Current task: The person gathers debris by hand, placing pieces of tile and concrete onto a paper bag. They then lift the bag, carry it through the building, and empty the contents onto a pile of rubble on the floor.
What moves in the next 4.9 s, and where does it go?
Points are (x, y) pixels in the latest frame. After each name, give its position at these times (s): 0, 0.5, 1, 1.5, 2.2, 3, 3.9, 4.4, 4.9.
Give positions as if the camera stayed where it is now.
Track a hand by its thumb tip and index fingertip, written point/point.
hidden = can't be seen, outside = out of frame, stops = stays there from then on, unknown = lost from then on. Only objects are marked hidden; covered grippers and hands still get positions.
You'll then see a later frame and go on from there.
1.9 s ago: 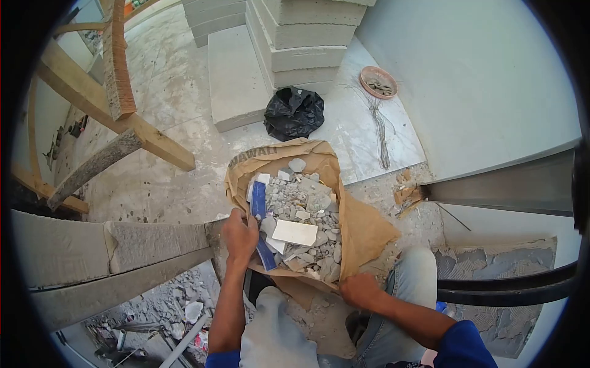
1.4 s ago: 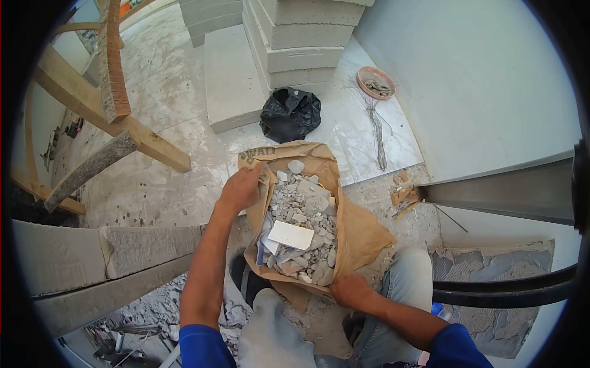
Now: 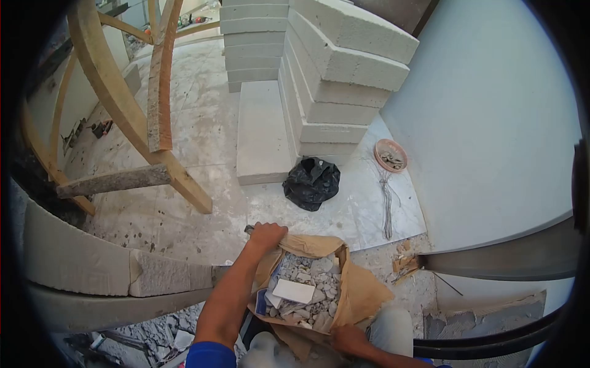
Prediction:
brown paper cement bag: (306, 283) (302, 277) (285, 216) (245, 121) (241, 79) (247, 12) outside (318, 20) (318, 27)
left hand: (276, 238)/(278, 235) (271, 230)/(278, 227) (257, 158)/(269, 159) (228, 81)/(240, 78) (215, 53)/(221, 53) outside outside (298, 11)/(301, 9) (301, 11)/(300, 9)
right hand: (334, 339)/(338, 340) (342, 333)/(349, 332) (315, 315)/(329, 314) (231, 198)/(250, 204) (222, 112)/(239, 119) (228, 32)/(244, 31) (303, 3)/(321, 0) (339, 40)/(356, 37) (337, 45)/(355, 45)

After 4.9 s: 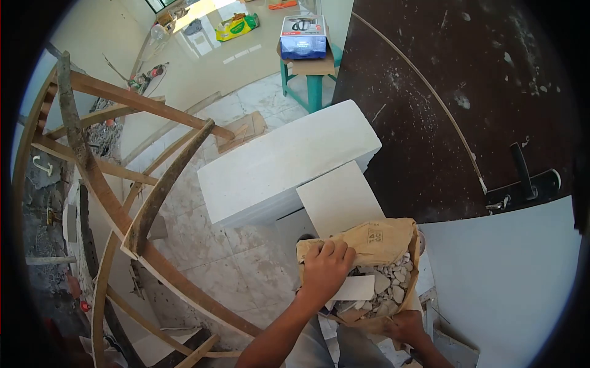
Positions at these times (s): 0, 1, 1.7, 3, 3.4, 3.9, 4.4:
brown paper cement bag: (369, 273) (238, 133) (255, 143) (164, 118) (186, 84) (159, 22) outside
left hand: (346, 257)/(344, 256) (181, 171)/(180, 164) (198, 169)/(199, 160) (173, 185)/(158, 192) (166, 132)/(152, 136) (129, 53)/(122, 54) outside
right hand: (383, 324)/(396, 327) (282, 153)/(287, 150) (281, 160)/(283, 165) (156, 78)/(161, 81) (183, 57)/(185, 60) outside unknown

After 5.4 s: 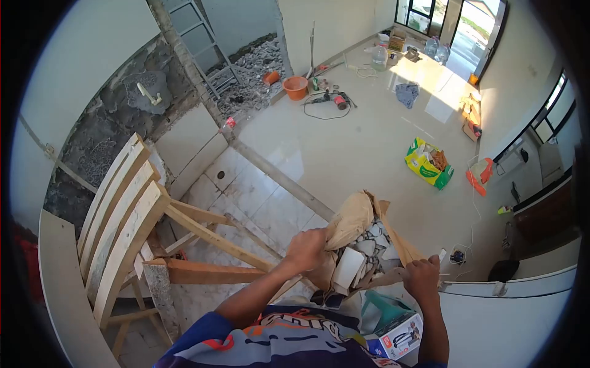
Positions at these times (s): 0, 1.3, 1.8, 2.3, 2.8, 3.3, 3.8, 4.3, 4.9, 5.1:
brown paper cement bag: (361, 248) (263, 59) (232, 44) (221, 36) (232, 24) (257, 10) (279, 8) (301, 8) (321, 7) (322, 3)
left hand: (319, 249)/(323, 242) (253, 68)/(248, 69) (226, 51)/(221, 52) (214, 43)/(210, 42) (224, 29)/(221, 28) (248, 13)/(247, 12) (271, 8)/(270, 8) (294, 6)/(293, 6) (315, 6)/(315, 5) (315, 2)/(316, 2)
right hand: (404, 271)/(411, 275) (282, 48)/(283, 48) (241, 37)/(242, 37) (230, 31)/(231, 31) (241, 20)/(242, 21) (265, 7)/(266, 8) (289, 8)/(289, 8) (310, 12)/(310, 12) (308, 19)/(308, 20) (302, 19)/(301, 20)

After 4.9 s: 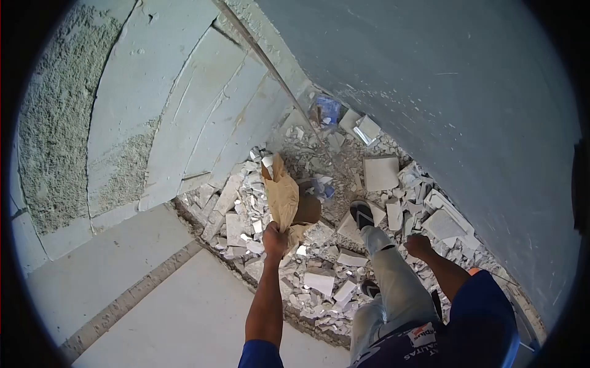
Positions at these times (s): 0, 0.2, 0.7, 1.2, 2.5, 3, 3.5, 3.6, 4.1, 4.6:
brown paper cement bag: (288, 201) (287, 203) (313, 297) (411, 322) (487, 322) (500, 317) (517, 315) (524, 314) (554, 268) hidden
left hand: (288, 231)/(280, 231) (283, 237)/(275, 234) (303, 310)/(291, 306) (422, 319)/(417, 308) (493, 322)/(494, 315) (502, 322)/(500, 316) (511, 326)/(513, 322) (518, 325)/(519, 321) (555, 275)/(554, 270) unknown
right hand: (405, 247)/(409, 245) (438, 267)/(443, 268) (411, 329)/(410, 330) outside (440, 367)/(436, 367) (487, 350)/(485, 350) (501, 336)/(499, 337) (504, 329)/(503, 329) unknown

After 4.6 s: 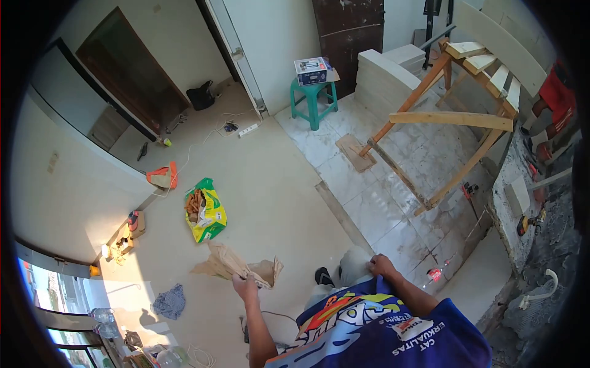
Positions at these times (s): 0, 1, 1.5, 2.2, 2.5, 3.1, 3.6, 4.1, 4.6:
brown paper cement bag: (237, 265) (314, 26) (344, 0) (382, 1) (398, 3) (426, 8) (438, 22) (444, 32) (439, 33)
left hand: (251, 274)/(245, 272) (281, 30)/(280, 27) (315, 4)/(315, 2) (365, 5)/(369, 2) (385, 1)/(388, 0) outside (431, 21)/(433, 18) (444, 34)/(448, 33) (434, 31)/(438, 30)
right hand: (368, 266)/(372, 265) (347, 108)/(349, 113) (389, 84)/(389, 90) (431, 55)/(434, 57) (445, 74)/(450, 75) (444, 77)/(449, 80) stops

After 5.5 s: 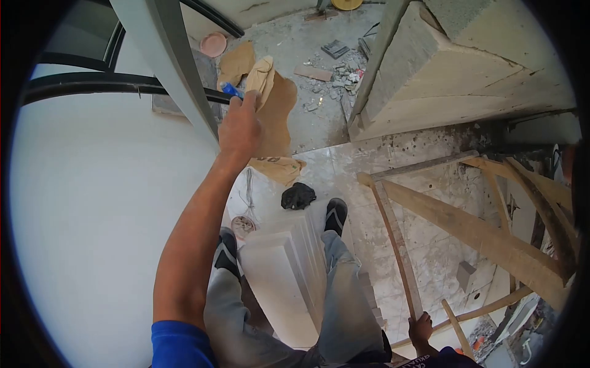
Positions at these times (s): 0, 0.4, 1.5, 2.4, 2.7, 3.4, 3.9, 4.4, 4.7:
brown paper cement bag: (272, 120) (270, 79) (263, 84) (258, 75) (251, 70) (247, 67) (254, 102) (249, 88) (252, 86)
long beige tile piece: (313, 73) (313, 73) (313, 73) (313, 73) (313, 73) (313, 73) (313, 73) (310, 75) (306, 59)
left hand: (251, 117)/(256, 99) (259, 81)/(254, 68) (256, 76)/(247, 64) (243, 87)/(235, 78) (238, 79)/(229, 75) (251, 94)/(252, 86) (267, 106)/(263, 114) (258, 84)/(257, 93) (254, 80)/(256, 88)
right hand: (410, 321)/(424, 315) (410, 322)/(422, 317) (306, 150)/(312, 149) (346, 114)/(351, 113) (343, 115)/(348, 115) (345, 121)/(346, 119) (327, 78)/(330, 74) (316, 70)/(319, 67) (310, 55)/(312, 51)

